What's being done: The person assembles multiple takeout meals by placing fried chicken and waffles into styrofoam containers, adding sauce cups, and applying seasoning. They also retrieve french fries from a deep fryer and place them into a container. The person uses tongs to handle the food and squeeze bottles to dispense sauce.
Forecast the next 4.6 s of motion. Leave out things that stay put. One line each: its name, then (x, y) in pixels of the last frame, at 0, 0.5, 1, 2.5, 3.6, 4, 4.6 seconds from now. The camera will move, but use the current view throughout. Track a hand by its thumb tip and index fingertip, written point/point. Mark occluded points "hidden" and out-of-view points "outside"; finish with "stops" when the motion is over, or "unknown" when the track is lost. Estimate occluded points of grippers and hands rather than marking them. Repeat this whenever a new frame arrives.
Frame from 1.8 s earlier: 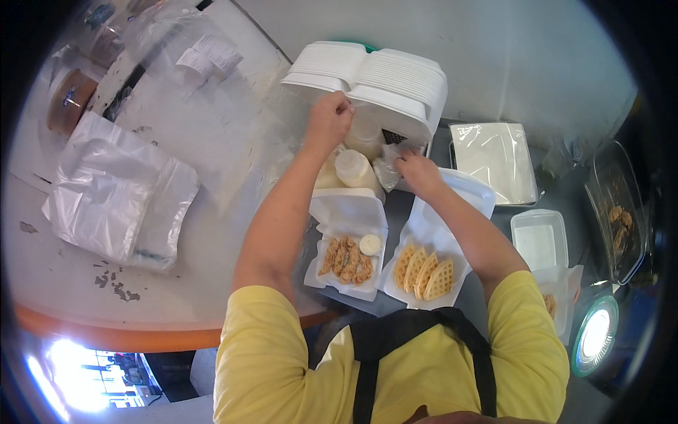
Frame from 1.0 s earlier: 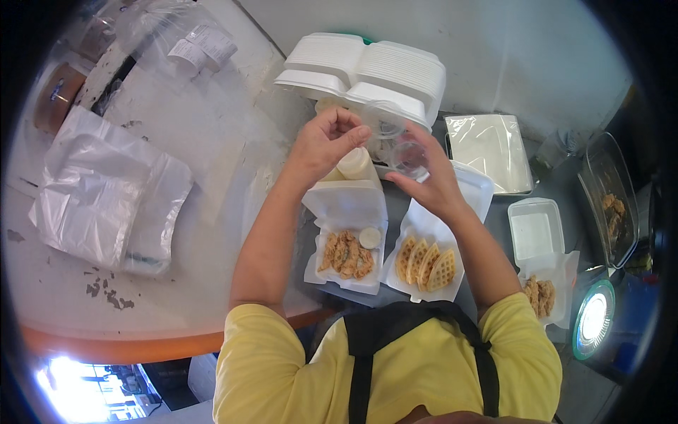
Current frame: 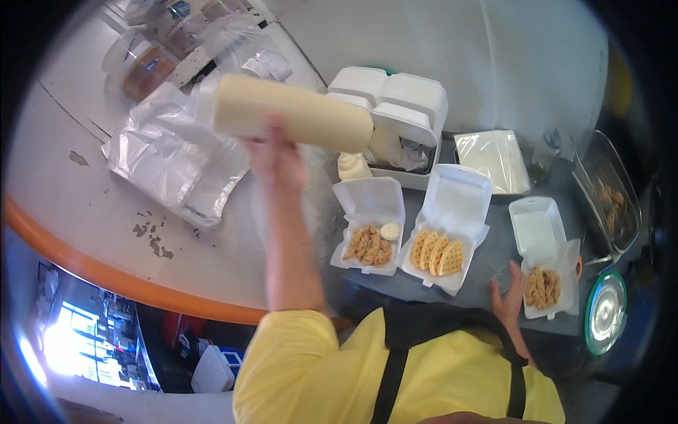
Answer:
round squeeze bottle of sauce: (288, 113) (311, 245) (294, 303) (396, 291) (348, 215) (387, 134) (402, 168)
left hand: (280, 110)/(255, 99) (305, 244)/(303, 222) (283, 285)/(302, 285) (406, 309)/(416, 255) (358, 200)/(325, 164) (396, 120)/(361, 99) (407, 174)/(405, 141)
right hand: (493, 281)/(511, 263) (398, 312)/(400, 270) (377, 370)/(386, 333) unknown

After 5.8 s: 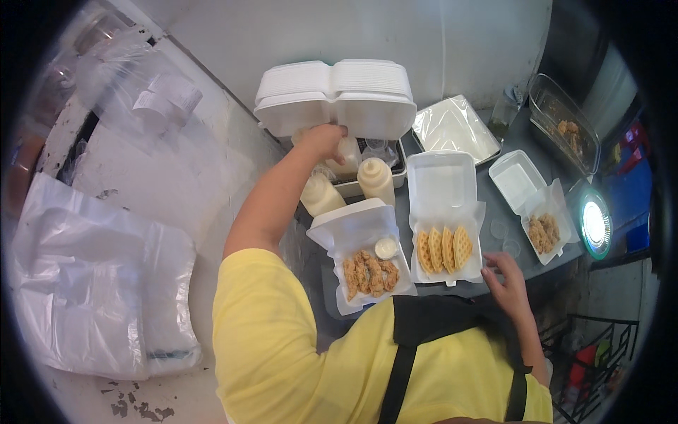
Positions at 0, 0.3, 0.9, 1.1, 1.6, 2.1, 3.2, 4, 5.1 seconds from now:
large square squeeze bottle of sauce: (342, 154) (340, 142) (402, 141) (472, 171) (576, 231) (521, 344) (385, 412) (394, 409) (377, 378)
left hand: (337, 164)/(342, 136) (335, 146)/(330, 117) (373, 45)/(355, 48) (477, 169)/(448, 122) (604, 252)/(584, 204) (478, 391)/(521, 264) (347, 421)/outside (362, 418)/(438, 422) (412, 392)/(345, 382)
right hand: (485, 273)/(487, 257) (464, 239)/(463, 219) (437, 219)/(424, 144) (497, 253)/(476, 177) (570, 298)/(576, 224) (534, 377)/(604, 310) (516, 400)/(483, 372) (524, 395)/(491, 368) unknown

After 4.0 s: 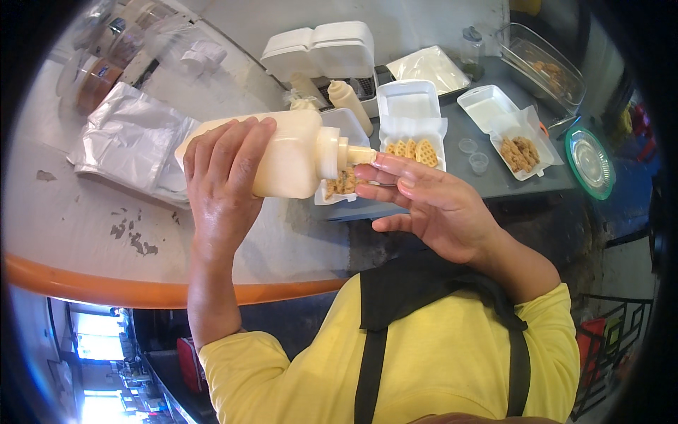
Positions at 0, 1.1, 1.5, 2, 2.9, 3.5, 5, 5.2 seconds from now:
clear sauce cup with hinged lid: (478, 162) (478, 162) (478, 162) (478, 162) (478, 162) (479, 180) (382, 200) (388, 197)
large square squeeze bottle of sauce: (270, 154) (296, 191) (301, 183) (311, 171) (288, 172) (249, 222) (291, 169) (297, 165)
left hand: (251, 161)/(271, 122) (328, 217)/(268, 180) (333, 201)/(281, 166) (310, 174)/(293, 154) (274, 180)/(270, 170) (229, 236)/(225, 211) (291, 176)/(316, 154) (300, 178)/(325, 154)
right hand: (404, 178)/(373, 161) (525, 419)/(400, 400) (576, 369)/(436, 371) (583, 364)/(465, 390) (473, 156)/(465, 155) (483, 197)/(483, 193) (395, 221)/(394, 186) (402, 220)/(399, 185)

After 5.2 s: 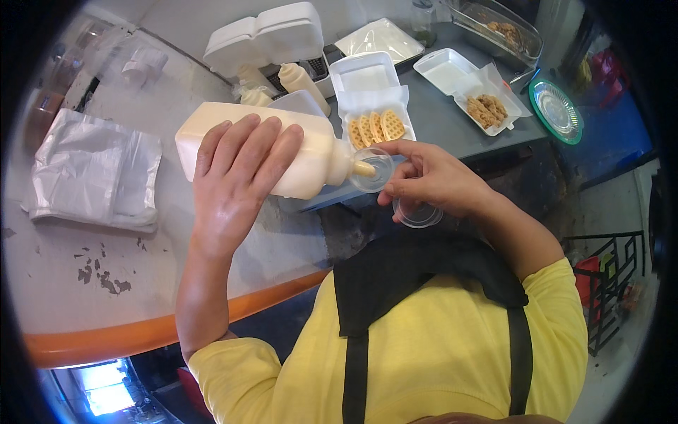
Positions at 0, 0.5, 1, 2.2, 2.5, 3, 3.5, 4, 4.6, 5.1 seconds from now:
clear sauce cup with hinged lid: (371, 170) (390, 158) (419, 137) (447, 94) (438, 98) (447, 111) (453, 123) (446, 126) (440, 131) (470, 106)
large square squeeze bottle of sauce: (265, 149) (275, 142) (301, 123) (246, 39) (278, 53) (279, 75) (285, 68) stops
left hand: (269, 166)/(295, 132) (276, 156)/(299, 123) (292, 137)/(314, 105) (251, 47)/(225, 26) (275, 64)/(268, 38) (266, 81)/(264, 69) (434, 141)/(441, 133) (432, 130)/(429, 124) (433, 132)/(429, 131) (467, 123)/(462, 102)
right hand: (391, 192)/(378, 157) (405, 179)/(386, 149) (428, 162)/(405, 135) (465, 114)/(467, 98) (459, 123)/(464, 108) (457, 133)/(463, 123) (453, 140)/(451, 129) (445, 132)/(440, 134) (438, 135)/(438, 135) (512, 122)/(518, 117)

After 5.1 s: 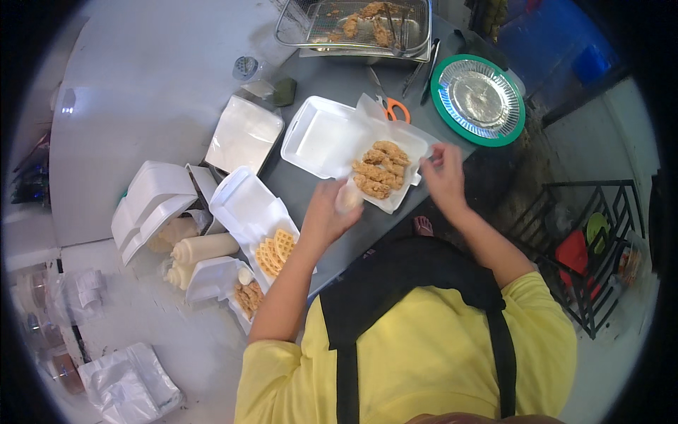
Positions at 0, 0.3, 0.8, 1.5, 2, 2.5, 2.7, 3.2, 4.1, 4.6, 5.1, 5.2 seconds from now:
clear sauce cup with hinged lid: (349, 198) (414, 146) (410, 149) (369, 140) stops
small foam clamshell box of fried chicken: (356, 152) (356, 152) (356, 152) (354, 149) (320, 121) stops
clear shaker of green seasoning: (263, 83) (263, 83) (263, 83) (263, 83) (263, 83) (252, 75) (242, 70) (169, 138) (274, 152) (282, 141) (271, 146) (273, 147)
left hand: (358, 210)/(344, 180) (420, 156)/(400, 134) (412, 163)/(401, 143) (300, 154)/(294, 152) (272, 125)/(263, 120) (262, 72)/(227, 81) (260, 64)/(220, 74) (201, 123)/(148, 137) (281, 149)/(292, 122) (294, 136)/(303, 110) (282, 146)/(288, 119) (282, 150)/(280, 119)
right hand: (419, 163)/(427, 148) (425, 145)/(424, 136) (417, 143)/(419, 135) (418, 155)/(423, 145) (379, 147)/(396, 129) (404, 165)/(420, 138) (415, 177)/(430, 148) (416, 170)/(426, 141) (435, 180)/(440, 154) (422, 180)/(425, 155) (413, 176)/(417, 152) (412, 174)/(416, 150)

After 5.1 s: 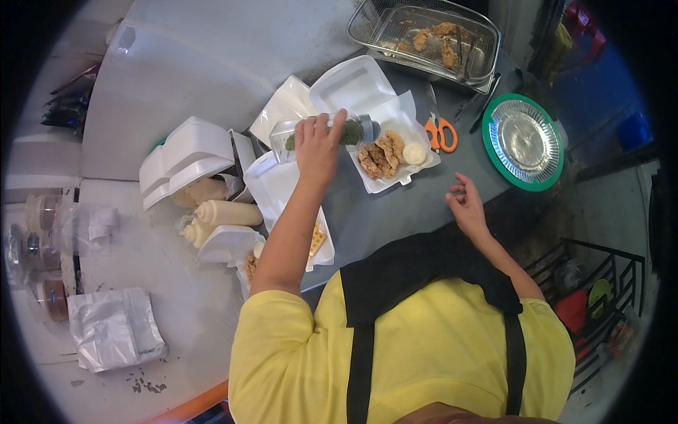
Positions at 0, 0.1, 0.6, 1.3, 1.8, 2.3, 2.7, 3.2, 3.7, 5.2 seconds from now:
clear shaker of green seasoning: (324, 136) (325, 137) (257, 71) (298, 71) (305, 61) stops
metal tongs: (465, 55) (465, 55) (465, 55) (465, 55) (465, 55) (465, 55) (465, 55) (463, 42) (416, 40) (442, 56)
fried chicken strip: (421, 40) (421, 40) (421, 40) (421, 40) (421, 40) (421, 40) (421, 40) (421, 40) (421, 35) (515, 150)
left hand: (332, 138)/(345, 115) (331, 142)/(338, 112) (277, 67)/(237, 69) (307, 77)/(288, 82) (313, 109)/(308, 99) (330, 137)/(329, 129) (389, 213)/(390, 204) (462, 66)/(455, 60) (403, 63)/(394, 61) (422, 78)/(413, 76)
right hand: (446, 197)/(455, 176) (445, 196)/(454, 174) (448, 193)/(458, 175) (441, 198)/(448, 192) (438, 196)/(445, 188) (464, 240)/(471, 225) (489, 314)/(496, 314) (539, 237)/(542, 239) (563, 166)/(567, 155) (535, 159)/(532, 139)

